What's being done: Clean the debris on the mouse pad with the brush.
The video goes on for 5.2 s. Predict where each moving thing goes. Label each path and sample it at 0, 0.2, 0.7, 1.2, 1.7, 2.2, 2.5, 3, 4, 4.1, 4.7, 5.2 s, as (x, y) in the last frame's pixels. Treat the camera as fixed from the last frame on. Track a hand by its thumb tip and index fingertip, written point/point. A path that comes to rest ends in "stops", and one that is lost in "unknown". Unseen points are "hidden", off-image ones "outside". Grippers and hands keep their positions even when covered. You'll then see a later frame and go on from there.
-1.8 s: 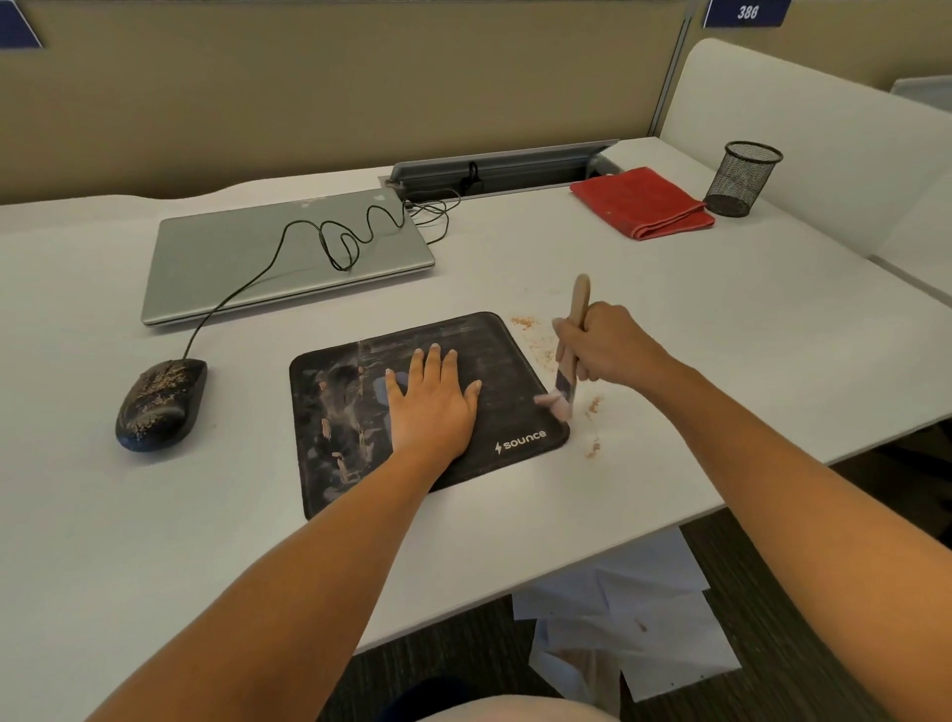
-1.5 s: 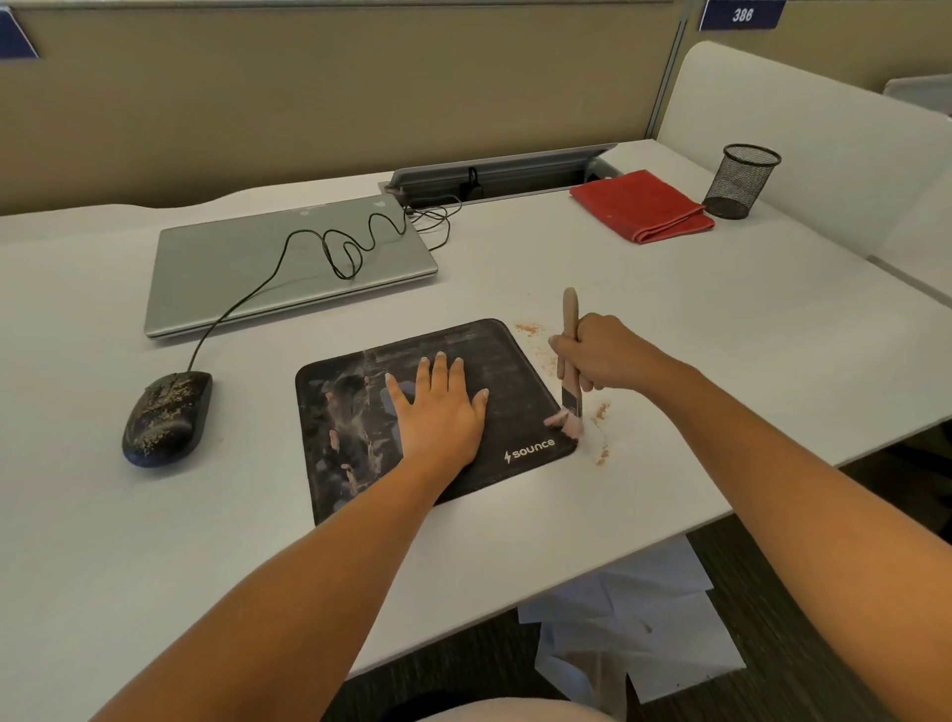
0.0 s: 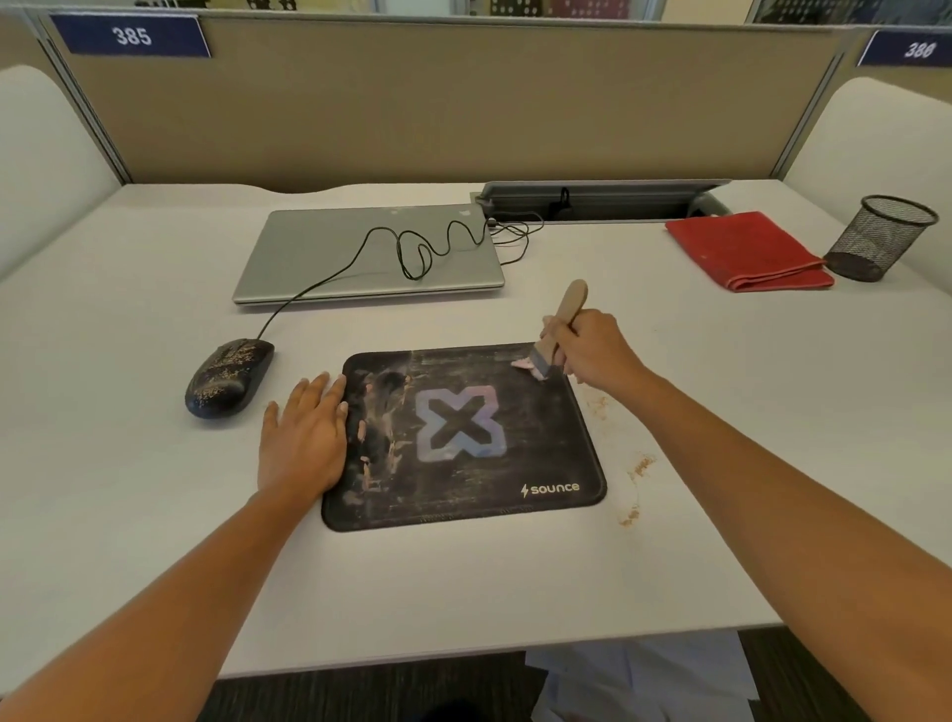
wooden-handled paint brush: (553, 332) (537, 360) (532, 343) (553, 320) (563, 301) (517, 328) (529, 322) (543, 306) (466, 345) (470, 350) (480, 380) (502, 373)
right hand: (543, 313)/(547, 337) (523, 335)/(527, 361) (520, 325)/(522, 346) (550, 301)/(545, 326) (558, 279)/(555, 301) (519, 306)/(506, 330) (523, 301)/(521, 324) (540, 280)/(536, 304) (451, 320)/(454, 352) (455, 319)/(457, 350) (459, 351)/(464, 388) (483, 350)/(486, 390)

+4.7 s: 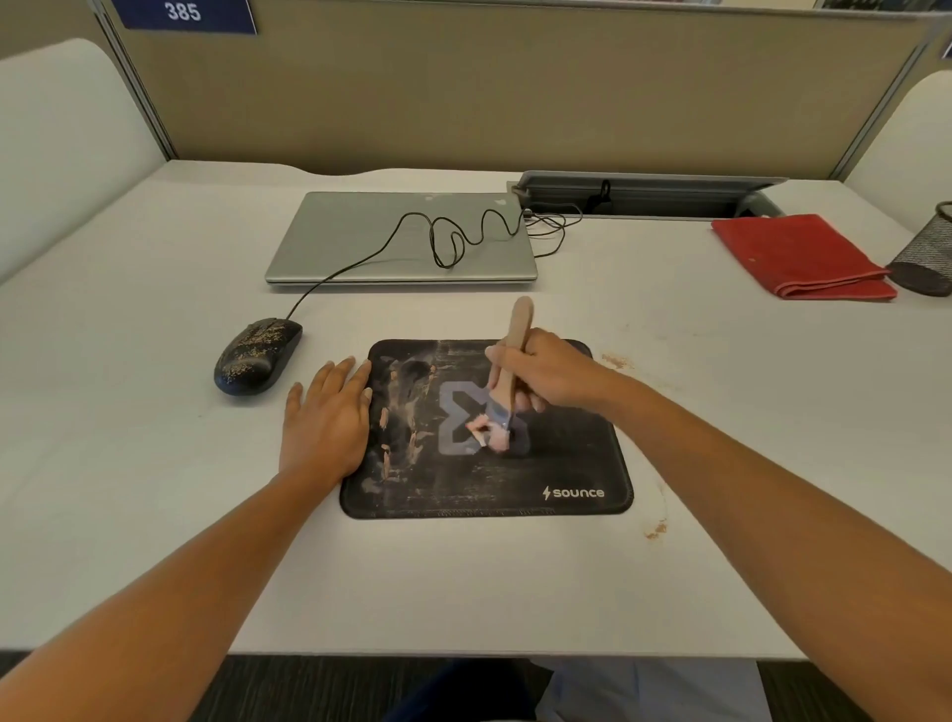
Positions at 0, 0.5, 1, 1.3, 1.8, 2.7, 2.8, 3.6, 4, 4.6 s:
wooden-handled paint brush: (507, 375) (531, 369) (596, 360) (562, 420) (573, 405) (586, 425) (616, 383) (612, 434) (665, 435) (614, 405)
right hand: (487, 343)/(491, 382) (513, 344)/(513, 386) (581, 331)/(575, 365) (540, 381)/(538, 425) (552, 375)/(550, 413) (565, 391)/(556, 430) (604, 352)/(588, 386) (598, 404)/(585, 434) (657, 394)/(644, 433) (605, 370)/(587, 404)

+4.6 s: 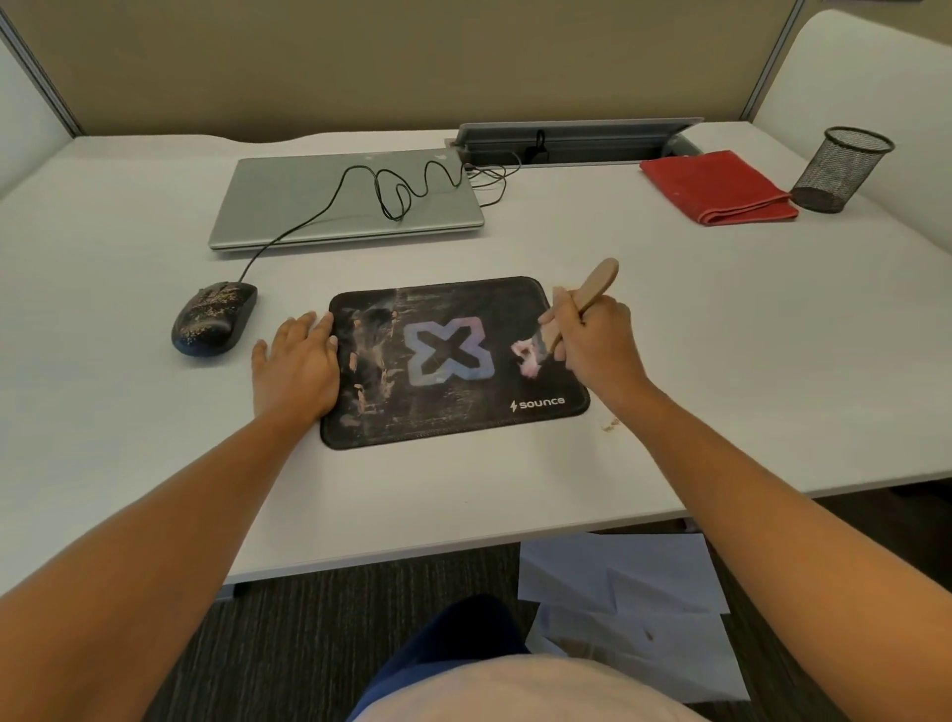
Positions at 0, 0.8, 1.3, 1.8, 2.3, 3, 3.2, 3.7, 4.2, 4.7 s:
wooden-handled paint brush: (565, 317) (500, 329) (542, 312) (503, 350) (447, 375) (437, 356) (463, 324) (509, 292) (505, 246) (440, 306)
right hand: (554, 286)/(542, 321) (484, 302)/(480, 342) (525, 281)/(522, 322) (488, 322)/(493, 369) (429, 351)/(432, 396) (415, 332)/(421, 371) (446, 298)/(437, 330) (496, 264)/(499, 304) (490, 225)/(491, 251) (421, 278)/(420, 312)

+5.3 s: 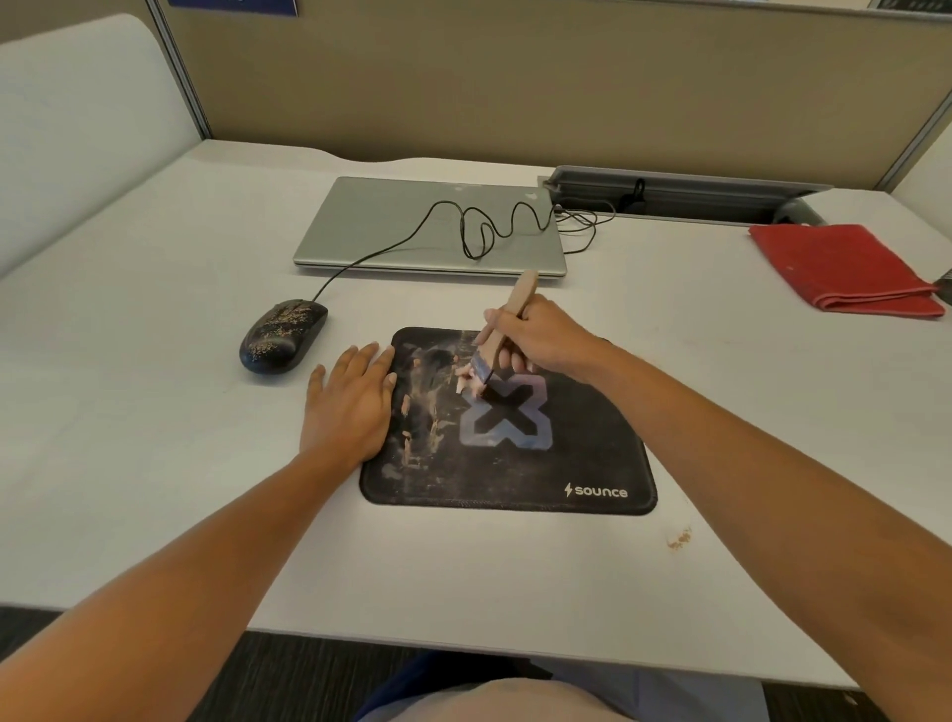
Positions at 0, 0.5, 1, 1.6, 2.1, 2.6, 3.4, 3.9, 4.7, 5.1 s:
wooden-handled paint brush: (498, 335) (492, 342) (486, 313) (477, 319) (506, 305) (500, 292) (501, 325) (514, 374) (546, 401) (582, 422)
right hand: (487, 308)/(480, 341) (481, 313)/(476, 351) (469, 293)/(468, 325) (463, 299)/(459, 331) (502, 286)/(492, 308) (493, 271)/(481, 297) (488, 300)/(484, 325) (505, 340)/(493, 377) (531, 373)/(523, 388) (574, 385)/(556, 417)

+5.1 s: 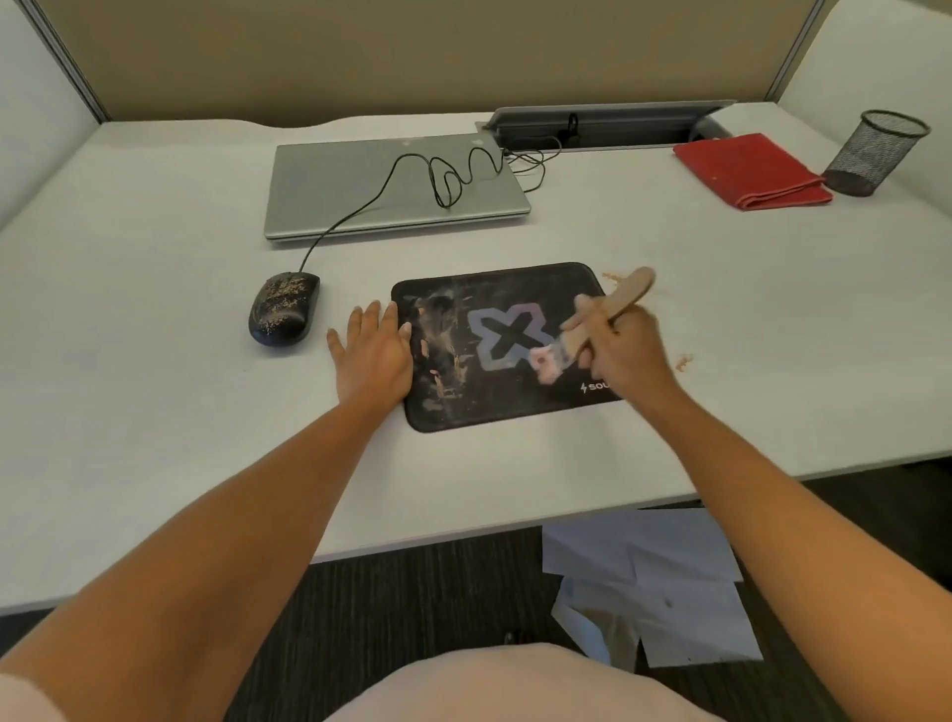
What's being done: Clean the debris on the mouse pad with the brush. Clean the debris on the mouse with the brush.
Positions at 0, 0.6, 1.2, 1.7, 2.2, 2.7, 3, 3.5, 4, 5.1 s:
wooden-handled paint brush: (591, 325) (506, 387) (513, 357) (546, 338) (492, 346) (382, 238) (350, 233) (338, 242) (334, 239) (312, 233)
left hand: (400, 324)/(389, 300) (411, 336)/(397, 307) (410, 336)/(394, 307) (408, 336)/(394, 307) (406, 335)/(392, 301) (276, 295)/(220, 233) (290, 346)/(239, 247) (297, 342)/(265, 245) stops
right hand: (580, 295)/(566, 327) (491, 359)/(480, 387) (492, 337)/(495, 371) (528, 314)/(523, 329) (476, 322)/(464, 334) (372, 227)/(374, 238) (356, 215)/(338, 227) (343, 225)/(333, 235) (337, 219)/(329, 232) (308, 209)/(298, 234)

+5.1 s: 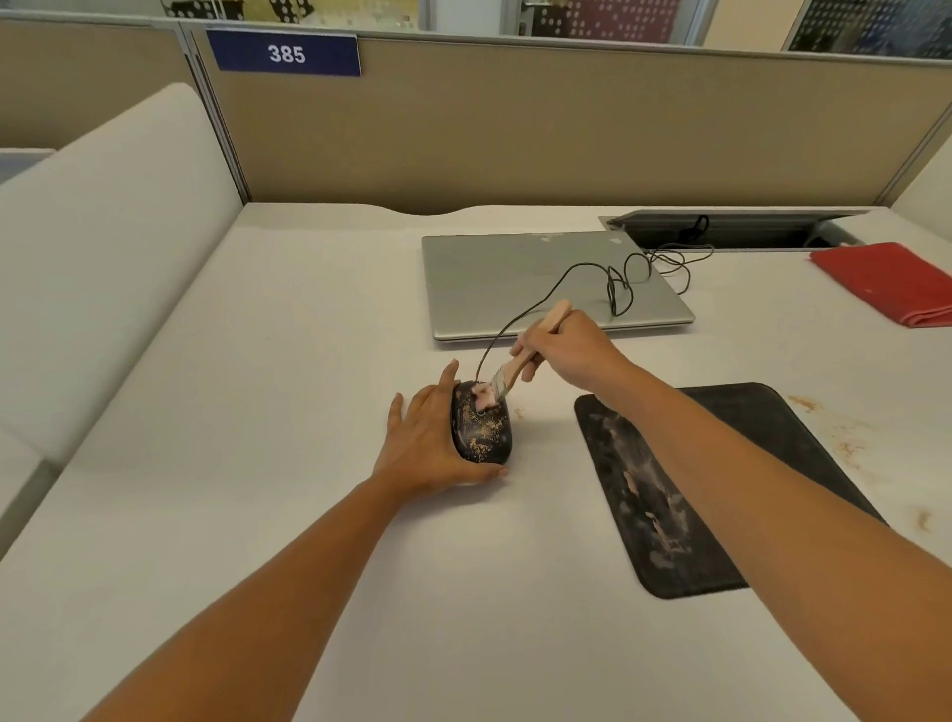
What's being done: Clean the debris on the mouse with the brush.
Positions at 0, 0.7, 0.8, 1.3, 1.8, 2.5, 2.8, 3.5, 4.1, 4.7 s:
wooden-handled paint brush: (524, 354) (547, 360) (553, 369) (519, 376) (559, 379) (574, 435) (558, 452) (558, 400) (552, 358) (563, 370)
right hand: (522, 329)/(508, 354) (553, 337)/(535, 356) (557, 341)/(540, 364) (517, 340)/(506, 371) (563, 349)/(544, 369) (569, 400)/(558, 423) (551, 426)/(540, 444) (570, 372)/(547, 392) (561, 332)/(542, 351) (574, 349)/(553, 364)

